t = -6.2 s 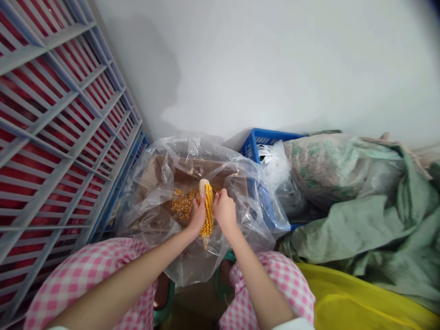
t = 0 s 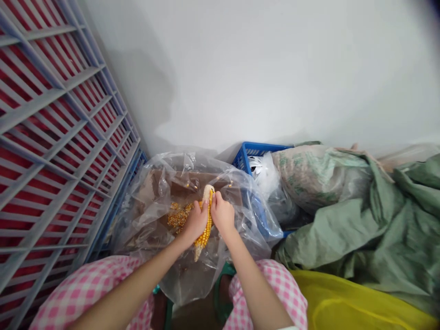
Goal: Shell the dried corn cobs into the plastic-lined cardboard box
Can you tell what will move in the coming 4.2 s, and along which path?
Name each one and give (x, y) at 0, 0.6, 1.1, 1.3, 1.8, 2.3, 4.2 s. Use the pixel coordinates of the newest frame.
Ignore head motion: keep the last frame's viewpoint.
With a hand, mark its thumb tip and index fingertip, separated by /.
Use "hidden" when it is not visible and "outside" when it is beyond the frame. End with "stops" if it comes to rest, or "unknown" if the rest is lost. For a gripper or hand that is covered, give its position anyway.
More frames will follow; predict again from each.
partly shelled yellow corn cob: (205, 221) (205, 217) (206, 212) (204, 209) (204, 207) (205, 212) (196, 202)
left hand: (206, 201)/(205, 208) (207, 201)/(204, 205) (206, 198)/(204, 203) (204, 197)/(203, 200) (204, 197)/(203, 199) (205, 201)/(204, 205) (204, 184)/(203, 189)
right hand: (214, 198)/(215, 201) (213, 202)/(215, 203) (215, 202)/(215, 204) (212, 202)/(212, 203) (215, 199)/(213, 206) (215, 203)/(214, 208) (226, 196)/(221, 207)

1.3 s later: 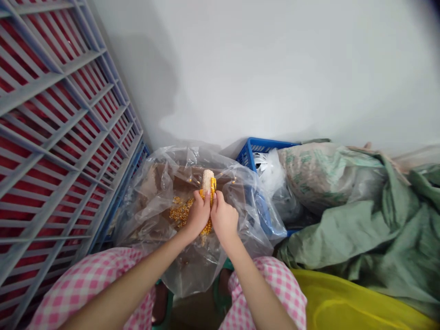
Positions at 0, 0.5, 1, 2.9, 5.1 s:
partly shelled yellow corn cob: (208, 204) (207, 202) (208, 208) (200, 197) hidden
left hand: (208, 192)/(206, 195) (208, 193)/(206, 195) (209, 196)/(207, 200) (208, 180)/(207, 185) unknown
right hand: (215, 198)/(216, 199) (219, 195)/(216, 202) (219, 199)/(217, 204) (231, 192)/(225, 203) (224, 205)/(226, 214)

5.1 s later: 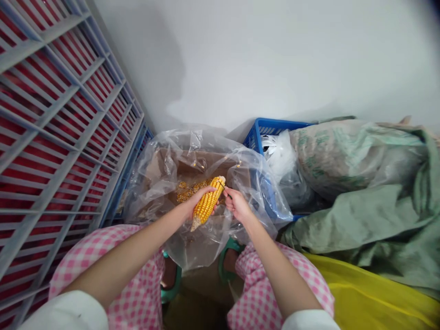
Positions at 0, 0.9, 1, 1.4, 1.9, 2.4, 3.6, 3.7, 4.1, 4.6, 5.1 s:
partly shelled yellow corn cob: hidden (210, 201) (209, 202) (210, 198) (212, 200) (212, 196) (210, 193) (209, 193) (206, 195) (209, 189) (205, 190)
right hand: (226, 188)/(227, 197) (230, 186)/(231, 196) (229, 186)/(229, 195) (232, 186)/(236, 197) (226, 180)/(229, 191) (232, 185)/(238, 194) (228, 188)/(233, 193) (225, 187)/(229, 193) (222, 185)/(224, 191) (226, 185)/(229, 192) (217, 187)/(217, 196)

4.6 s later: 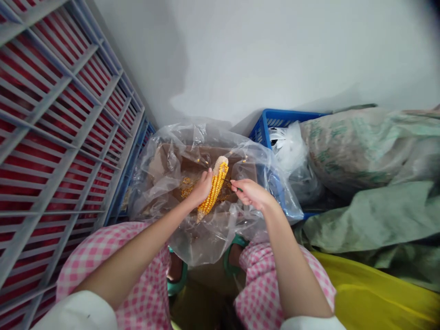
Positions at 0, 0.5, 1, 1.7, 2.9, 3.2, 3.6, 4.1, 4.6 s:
small green-handled screwdriver: (230, 183) (222, 185) (226, 179) (228, 180) (219, 186) (222, 181) (230, 175) (226, 177) hidden
left hand: (212, 169)/(216, 177) (207, 172)/(207, 178) (207, 166)/(209, 175) (210, 167)/(209, 173) (208, 177)/(205, 180) (207, 168)/(206, 176) (209, 168)/(207, 174) (219, 175)/(209, 176) (217, 178)/(206, 175)
right hand: (231, 181)/(235, 189) (222, 184)/(222, 193) (227, 179)/(231, 188) (228, 178)/(233, 188) (218, 186)/(216, 195) (223, 178)/(223, 191) (231, 176)/(229, 186) (228, 182)/(229, 186) (226, 184)/(226, 187)

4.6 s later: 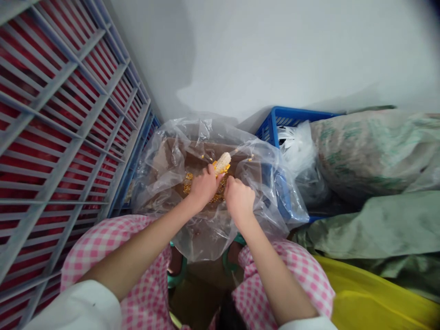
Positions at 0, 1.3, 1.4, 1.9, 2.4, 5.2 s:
partly shelled yellow corn cob: (214, 176) (219, 180) (222, 182) (230, 190) (227, 187) (225, 187)
left hand: (223, 175)/(211, 172) (221, 164)/(223, 172) (224, 166)/(227, 172) (232, 177)/(231, 185) (227, 174)/(228, 179) (219, 164)/(233, 176)
right hand: (231, 182)/(230, 185) (251, 165)/(249, 166) (249, 162)/(251, 162) (244, 165)/(250, 165) (252, 157)/(245, 161) unknown

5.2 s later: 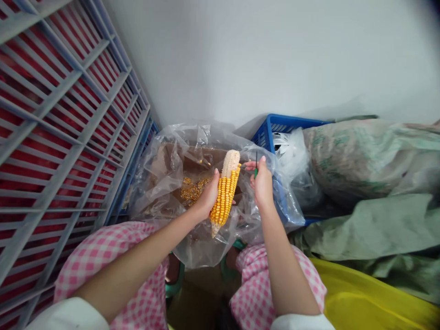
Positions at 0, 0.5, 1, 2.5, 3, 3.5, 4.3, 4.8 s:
partly shelled yellow corn cob: (225, 192) (210, 176) (208, 165) (211, 173) (212, 174) (222, 180) (221, 191) (218, 190)
small green-handled screwdriver: hidden (241, 168) hidden hidden (247, 176) (250, 178) (241, 178) (234, 180)
left hand: (218, 169)/(232, 181) (213, 157)/(217, 162) (189, 144)/(207, 150) (188, 153)/(200, 158) (221, 171)/(214, 167) (229, 187)/(222, 179) (231, 189)/(229, 182) unknown

